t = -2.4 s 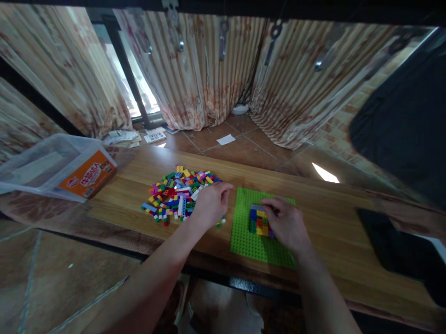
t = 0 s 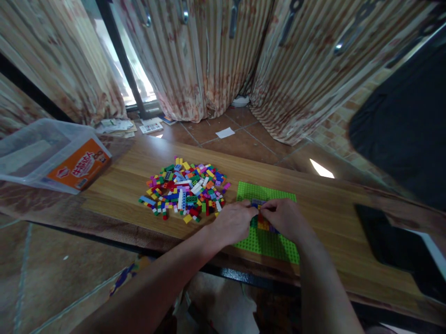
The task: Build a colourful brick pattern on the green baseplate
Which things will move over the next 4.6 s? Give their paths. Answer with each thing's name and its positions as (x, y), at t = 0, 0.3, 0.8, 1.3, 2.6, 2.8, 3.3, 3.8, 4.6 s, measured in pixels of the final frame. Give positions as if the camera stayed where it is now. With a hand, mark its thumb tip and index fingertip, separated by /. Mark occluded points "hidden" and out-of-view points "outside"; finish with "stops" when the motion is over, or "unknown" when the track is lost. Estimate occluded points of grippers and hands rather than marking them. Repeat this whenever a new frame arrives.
left hand: (248, 219)/(256, 218) (246, 220)/(255, 218) (246, 219)/(257, 217) (248, 218)/(256, 217) (249, 217)/(257, 216) (249, 218)/(257, 215) (248, 218)/(260, 212) (252, 220)/(260, 211) (234, 200)/(246, 186)
right hand: (264, 210)/(259, 214) (263, 208)/(259, 213) (264, 210)/(259, 213) (266, 209)/(261, 212) (264, 212)/(260, 212) (265, 209)/(260, 212) (274, 200)/(271, 202) (283, 194)/(278, 196) (263, 193)/(264, 187)

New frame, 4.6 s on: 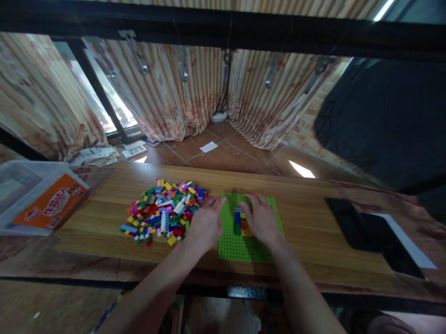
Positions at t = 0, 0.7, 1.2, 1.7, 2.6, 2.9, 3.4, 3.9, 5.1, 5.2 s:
yellow brick: (168, 186) (168, 186) (168, 186) (168, 186) (166, 193) (181, 196) (213, 204) (231, 208) (240, 206) (238, 208)
left hand: (216, 214)/(226, 199) (156, 191)/(162, 186) (150, 208)/(160, 201) (159, 191)/(165, 181) (162, 198)/(169, 194) (162, 187)/(166, 186) (214, 206)/(218, 205) (231, 212)/(238, 207) (233, 215)/(234, 200) (233, 215)/(235, 200)
right hand: (243, 203)/(245, 196) (228, 213)/(235, 197) (233, 210)/(237, 195) (232, 209)/(236, 200) (232, 207)/(236, 199) (231, 207)/(234, 199) (252, 191)/(245, 192) (233, 214)/(230, 202) (241, 209)/(242, 209) (238, 213)/(241, 212)

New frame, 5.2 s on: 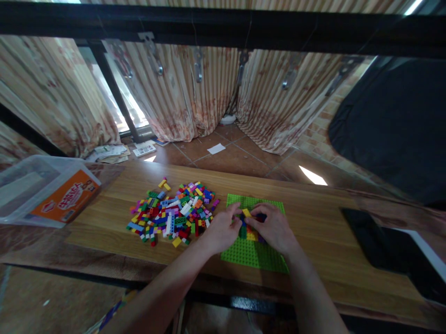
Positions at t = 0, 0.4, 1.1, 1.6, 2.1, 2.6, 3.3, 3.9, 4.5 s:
left hand: (240, 220)/(242, 204) (239, 222)/(242, 205) (232, 218)/(233, 201) (235, 229)/(247, 213) (237, 228)/(246, 218) (232, 220)/(238, 202) (244, 232)/(239, 206) (223, 208)/(225, 197) (169, 181)/(171, 177)
right hand: (246, 218)/(249, 217) (247, 219)/(247, 215) (245, 219)/(243, 211) (245, 218)/(243, 213) (246, 218)/(242, 212) (271, 204)/(267, 202) (256, 217)/(260, 221) (260, 209)/(264, 215) (195, 236)/(191, 228)

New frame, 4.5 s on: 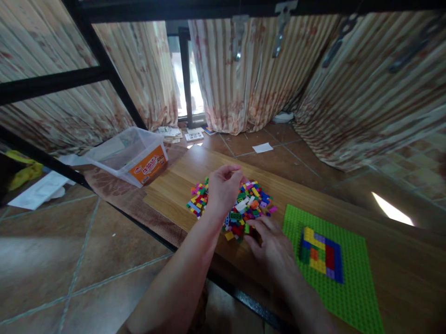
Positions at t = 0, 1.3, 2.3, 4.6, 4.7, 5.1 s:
green brick: hidden (276, 208) (331, 232) (321, 232) (324, 232) (320, 234)
left hand: (242, 173)/(243, 169) (267, 190)/(267, 185) (299, 225)/(305, 218) (298, 240)/(314, 230) (296, 241)/(315, 227) (291, 227)/(305, 209)
right hand: (248, 234)/(245, 224) (281, 209)/(273, 204) (339, 240)/(331, 231) (325, 232)/(319, 232) unknown

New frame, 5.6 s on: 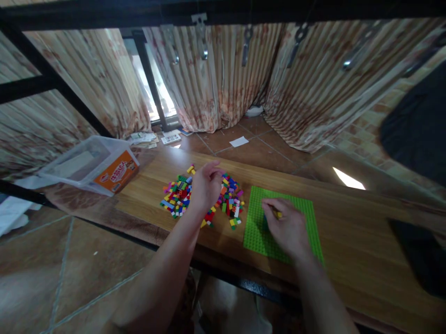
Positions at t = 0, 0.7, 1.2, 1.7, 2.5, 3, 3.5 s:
white brick: hidden hidden hidden hidden (239, 210) (252, 197) (297, 202)
left hand: (220, 174)/(223, 163) (218, 172)/(219, 164) (200, 165)/(200, 157) (192, 189)/(196, 189) (209, 176)/(213, 178) (248, 191)/(249, 196) (259, 201)/(262, 198)
right hand: (266, 205)/(261, 205) (226, 215)/(225, 203) (229, 210)/(225, 202) (229, 207)/(224, 201) (231, 203)/(227, 197) (255, 202)/(252, 197) (307, 207)/(301, 207)

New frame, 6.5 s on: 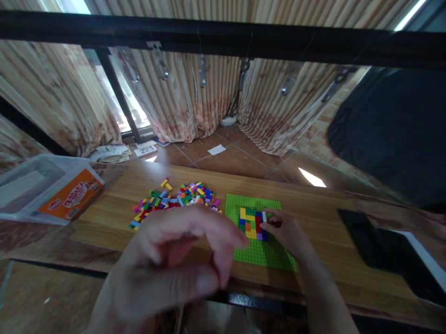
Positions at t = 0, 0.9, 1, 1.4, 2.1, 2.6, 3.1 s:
left hand: (220, 245)/(222, 216) (189, 192)/(191, 191) (182, 201)/(189, 199) (185, 211)/(196, 202) (164, 204)/(175, 201) (168, 234)/(175, 222) (168, 230)/(173, 225)
right hand: (262, 223)/(263, 211) (222, 227)/(216, 227) (220, 225)/(215, 226) (220, 223)/(216, 225) (223, 224)/(220, 225) stops

